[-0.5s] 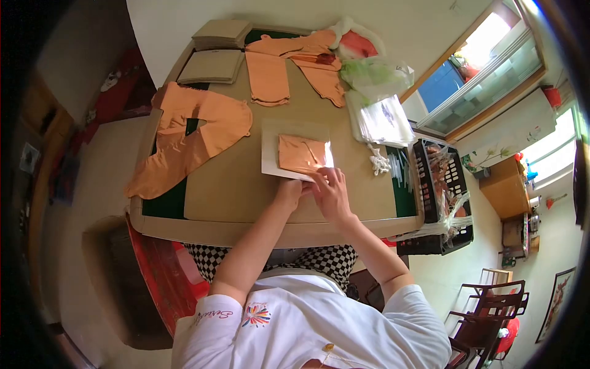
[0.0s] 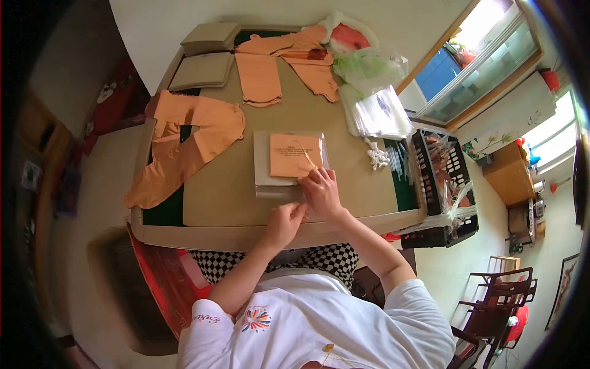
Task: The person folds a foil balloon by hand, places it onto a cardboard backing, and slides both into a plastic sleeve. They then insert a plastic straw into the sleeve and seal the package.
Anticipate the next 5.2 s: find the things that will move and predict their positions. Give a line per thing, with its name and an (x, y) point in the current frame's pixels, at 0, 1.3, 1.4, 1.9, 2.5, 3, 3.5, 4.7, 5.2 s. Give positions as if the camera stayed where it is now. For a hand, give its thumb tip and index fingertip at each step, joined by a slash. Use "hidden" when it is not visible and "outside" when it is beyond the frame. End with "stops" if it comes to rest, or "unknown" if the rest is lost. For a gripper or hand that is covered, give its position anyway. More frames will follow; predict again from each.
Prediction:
clear plastic sleeve with folded rose-gold balloon: (292, 159) (297, 170) stops
thin translucent plastic straw: hidden (400, 176) (400, 176) (298, 208) (278, 202) hidden hidden hidden hidden
left hand: (304, 212)/(305, 210) (299, 220)/(303, 208) (299, 221)/(303, 209) (279, 224)/(283, 214) (280, 226)/(280, 215) (273, 202)/(271, 186) (273, 195)/(272, 179) (331, 201)/(328, 200) (329, 202)/(328, 200)
right hand: (304, 190)/(301, 179) (397, 175)/(403, 177) (399, 176)/(402, 178) (311, 214)/(313, 213) (283, 201)/(284, 197) (306, 212)/(301, 203) (309, 215)/(304, 207) (332, 191)/(332, 194) (334, 192)/(334, 195)

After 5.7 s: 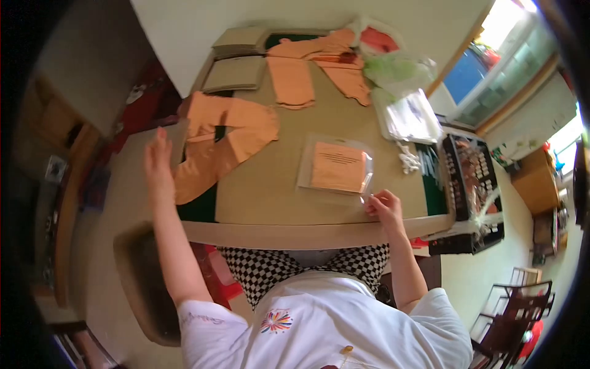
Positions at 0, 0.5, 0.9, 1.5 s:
left hand: (161, 139)/(164, 133) (191, 169)/(190, 164) (307, 219)/(308, 200) (305, 192)/(302, 192)
right hand: (370, 198)/(372, 201) (367, 207)/(364, 198) (366, 203)/(367, 200) (363, 189)/(366, 187)

